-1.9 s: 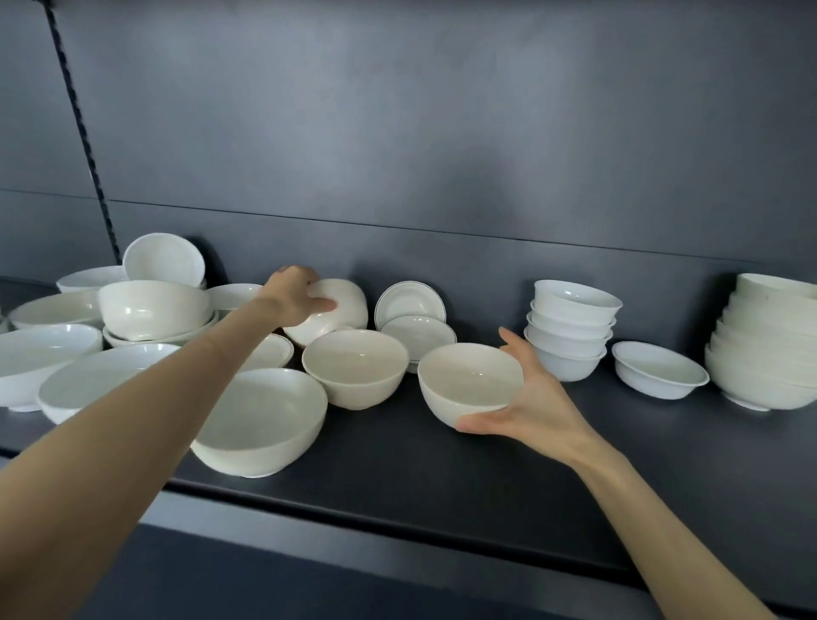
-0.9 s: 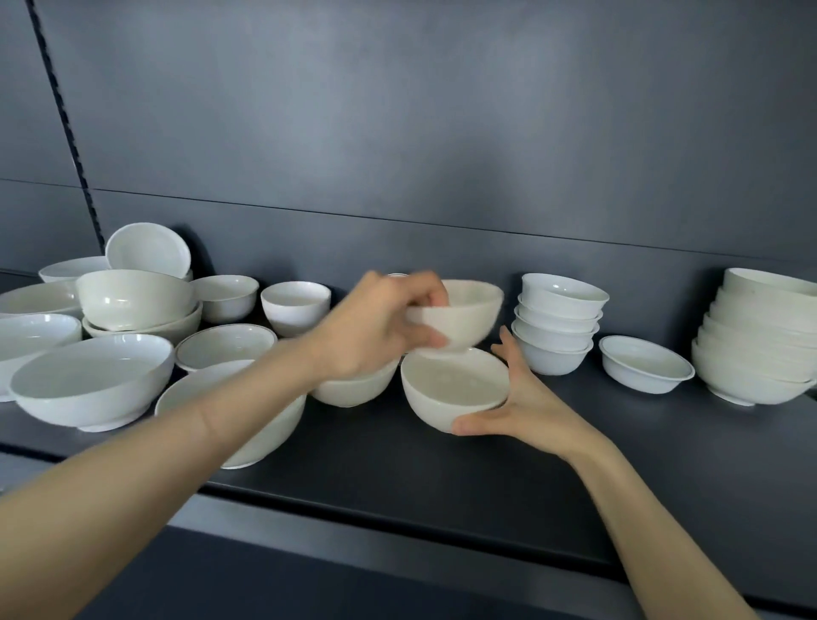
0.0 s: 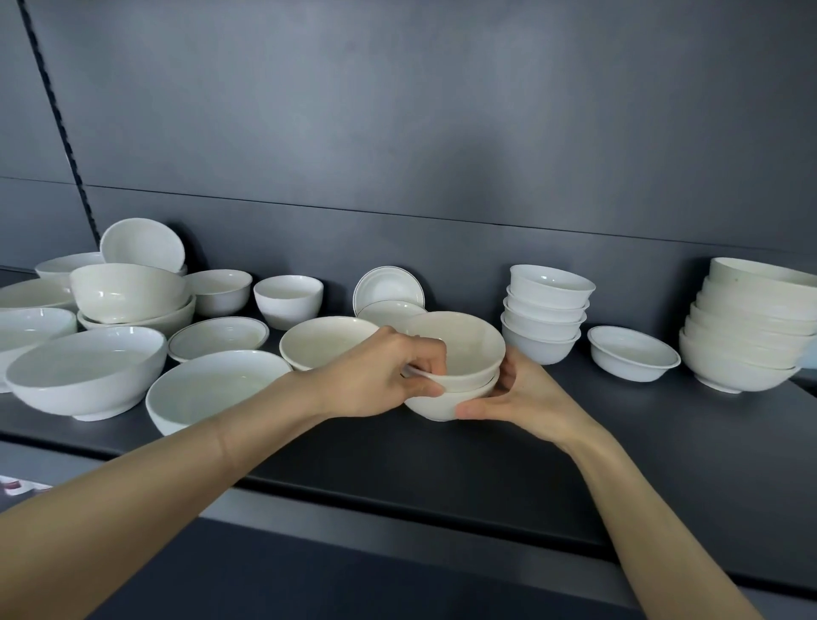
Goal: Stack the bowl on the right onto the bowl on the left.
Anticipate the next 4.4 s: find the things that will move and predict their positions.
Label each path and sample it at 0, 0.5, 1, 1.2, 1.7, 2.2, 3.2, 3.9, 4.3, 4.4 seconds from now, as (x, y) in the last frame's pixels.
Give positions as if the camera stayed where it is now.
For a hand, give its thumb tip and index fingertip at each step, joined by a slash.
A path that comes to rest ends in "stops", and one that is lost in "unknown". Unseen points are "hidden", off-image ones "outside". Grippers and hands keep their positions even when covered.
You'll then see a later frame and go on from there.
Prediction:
cream ceramic bowl: (449, 399) (443, 399) (465, 404) (464, 403) (463, 403) (464, 406) (464, 405) (462, 406) (468, 405) (475, 401)
cream ceramic bowl: (452, 352) (447, 351) (472, 356) (471, 355) (470, 380) (470, 384) (470, 381) (468, 380) (473, 379) (480, 376)
cream ceramic bowl: (324, 343) (352, 354) (357, 332) (384, 288) (492, 333) (478, 339) (475, 338) (472, 337) (475, 335) (482, 333)
left hand: (438, 383)/(430, 382) (355, 384)/(355, 357) (353, 350)/(328, 357) (379, 312)/(382, 308) (467, 362)/(475, 356) (461, 370)/(469, 359) (464, 350)/(440, 297) (471, 382)/(441, 315) (461, 389)/(448, 340) (469, 385)/(452, 341)
right hand: (456, 418)/(466, 351) (446, 419)/(454, 347) (473, 423)/(477, 346) (476, 424)/(477, 346) (473, 421)/(482, 339) (468, 420)/(479, 338) (475, 399)/(492, 339) (477, 407)/(492, 340) (488, 415)/(487, 353) (494, 409)/(495, 357)

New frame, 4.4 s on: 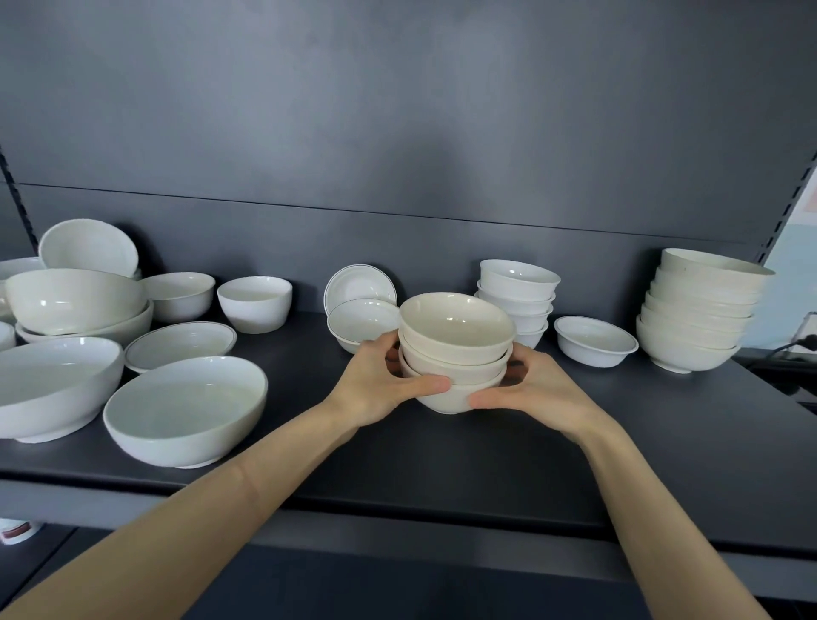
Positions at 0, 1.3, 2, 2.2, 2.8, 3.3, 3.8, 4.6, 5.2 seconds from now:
cream ceramic bowl: (452, 395) (461, 368) (459, 361) stops
cream ceramic bowl: (456, 371) (461, 344) stops
cream ceramic bowl: (457, 329) (462, 309) stops
small shallow rimmed dish: (361, 322) (361, 322) (361, 322) (342, 322) (348, 319) (342, 319) (333, 325) (326, 343) (329, 345)
small shallow rimmed dish: (359, 284) (359, 284) (359, 284) (359, 284) (360, 289) (334, 288) (318, 275) (353, 316) (353, 319)
left hand: (446, 380)/(427, 337) (434, 356)/(425, 352) (310, 302)/(302, 300) (314, 287)/(308, 282) (335, 279)/(325, 296) (311, 271)/(296, 287) (293, 249)/(278, 267) (317, 296)/(318, 308) (325, 303)/(313, 313)
right hand: (471, 403)/(470, 351) (485, 369)/(499, 341) (360, 351)/(379, 332) (357, 345)/(385, 326) (361, 341)/(381, 341) (369, 335)/(375, 343) (370, 345)/(365, 350) (330, 358)/(369, 338) (338, 355)/(375, 335)

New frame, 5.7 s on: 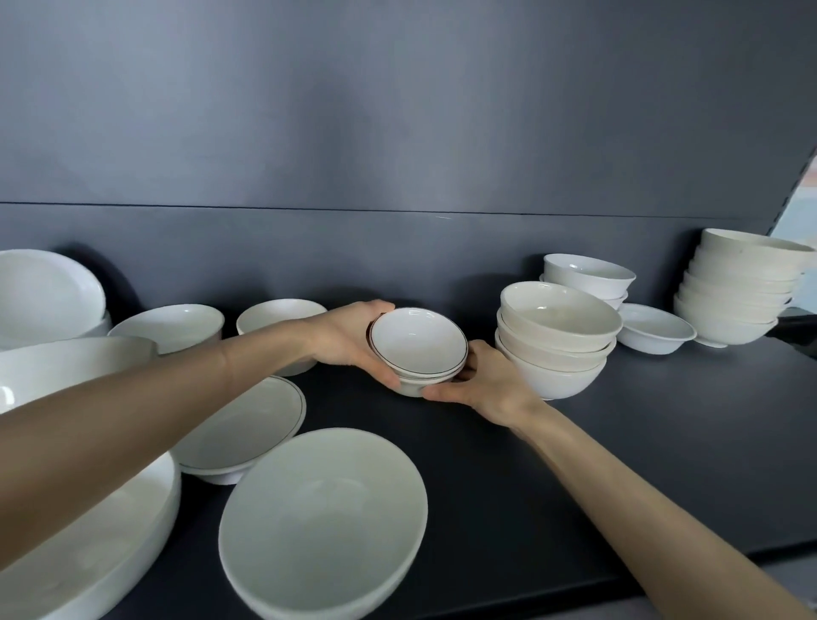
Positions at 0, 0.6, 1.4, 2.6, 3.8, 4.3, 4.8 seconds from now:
small shallow rimmed dish: (416, 382) (455, 391) (743, 433) (688, 412) (680, 413) stops
small shallow rimmed dish: (417, 343) (459, 340) (730, 385) (681, 376) (677, 393) stops
small shallow white dish: (655, 329) (655, 329) (655, 329) (648, 326) (709, 354) (700, 361) (683, 358)
left hand: (396, 385)/(406, 329) (450, 404)/(451, 337) (805, 446)/(785, 389) (811, 410)/(655, 348) (773, 414)/(689, 349) (789, 415)/(685, 352) (787, 415)/(695, 353)
right hand: (418, 396)/(447, 356) (479, 413)/(488, 356) (814, 458)/(781, 394) (697, 336)/(675, 320) (800, 360)/(793, 367) (780, 378)/(798, 376) (777, 381)/(767, 364)

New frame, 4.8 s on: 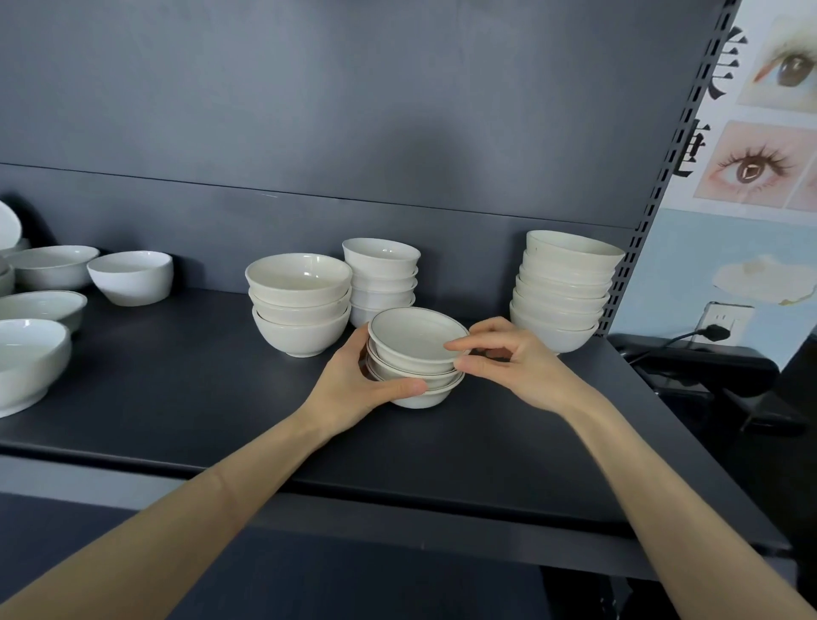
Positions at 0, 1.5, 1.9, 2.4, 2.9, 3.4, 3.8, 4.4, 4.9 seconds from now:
small shallow rimmed dish: (417, 394) (464, 381) (476, 364) stops
small shallow rimmed dish: (416, 376) (465, 365) (478, 344) stops
small shallow white dish: (419, 339) (470, 332) (477, 327) (477, 327) (477, 327) (477, 327) (477, 327) (477, 327) hidden
white footed bowl: (28, 363) (28, 363) (28, 363) (28, 363) (28, 363) (21, 366) (17, 334) outside outside
left hand: (427, 389)/(403, 328) (446, 373)/(434, 343) (302, 317)/(305, 275) outside outside outside outside outside outside
right hand: (453, 362)/(443, 343) (509, 351)/(509, 326) (382, 314)/(383, 280) (13, 333)/(58, 289) outside outside outside outside outside

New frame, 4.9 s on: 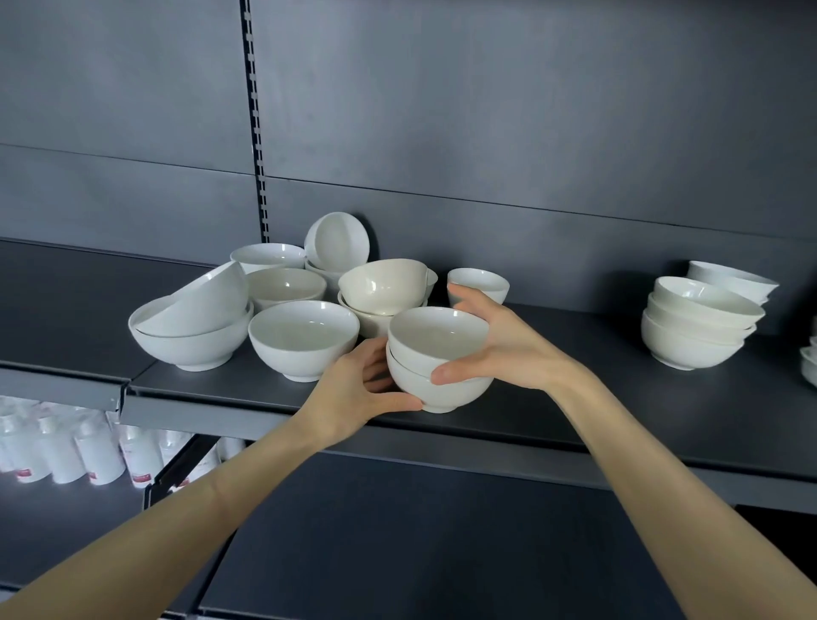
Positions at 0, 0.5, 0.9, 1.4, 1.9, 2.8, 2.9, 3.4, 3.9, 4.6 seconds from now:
white footed bowl: (440, 340) (443, 341) (443, 341) (442, 340) (441, 342) (441, 363) (441, 363) (440, 363) (440, 363) (290, 247)
white footed bowl: (438, 385) (439, 386) (438, 386) (439, 386) (437, 385) (437, 390) (436, 390) (437, 391) (437, 390) (289, 290)
white footed bowl: (304, 339) (304, 339) (304, 339) (306, 338) (397, 271) (448, 322) (448, 321) (441, 321) (441, 321) (286, 198)
left hand: (417, 404)/(406, 344) (417, 401)/(405, 353) (320, 372)/(284, 331) (310, 366)/(293, 354) (381, 312)/(366, 293) (438, 349)/(424, 326) (434, 348)/(422, 324) (442, 373)/(408, 307) (436, 365)/(427, 321) (268, 254)/(253, 211)
right hand: (428, 381)/(438, 286) (438, 398)/(455, 287) (445, 398)/(477, 296) (447, 392)/(479, 295) (445, 390)/(477, 296) (440, 396)/(469, 307) (440, 396)/(469, 307) (444, 398)/(468, 340) (448, 403)/(461, 357) (302, 299)/(322, 251)

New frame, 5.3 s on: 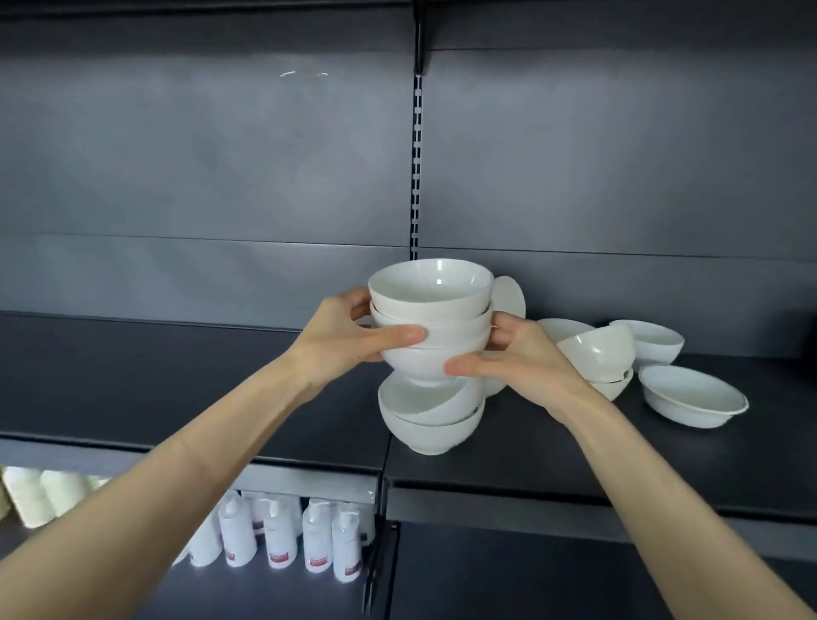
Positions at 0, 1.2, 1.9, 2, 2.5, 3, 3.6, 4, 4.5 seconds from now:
white footed bowl: (431, 330) (425, 370) (424, 376) (426, 372) (429, 367) stops
white footed bowl: (430, 360) (427, 397) (426, 400) (428, 396) (428, 388) stops
white footed bowl: (430, 290) (422, 324) (422, 328) (424, 326) (430, 323) stops
white footed bowl: (431, 400) (431, 400) (430, 419) stops
left hand: (419, 335)/(406, 298) (409, 375)/(404, 330) (408, 381)/(404, 331) (412, 380)/(406, 330) (415, 369)/(411, 324) (419, 362)/(404, 318) (435, 374)/(401, 312) (431, 374)/(406, 325) (424, 421)/(407, 326)
right hand: (445, 368)/(452, 325) (438, 404)/(451, 348) (431, 422)/(448, 347) (431, 420)/(449, 348) (430, 410)/(453, 354) (433, 410)/(453, 356) (433, 405)/(457, 355) (425, 402)/(452, 346) (433, 409)/(455, 352)

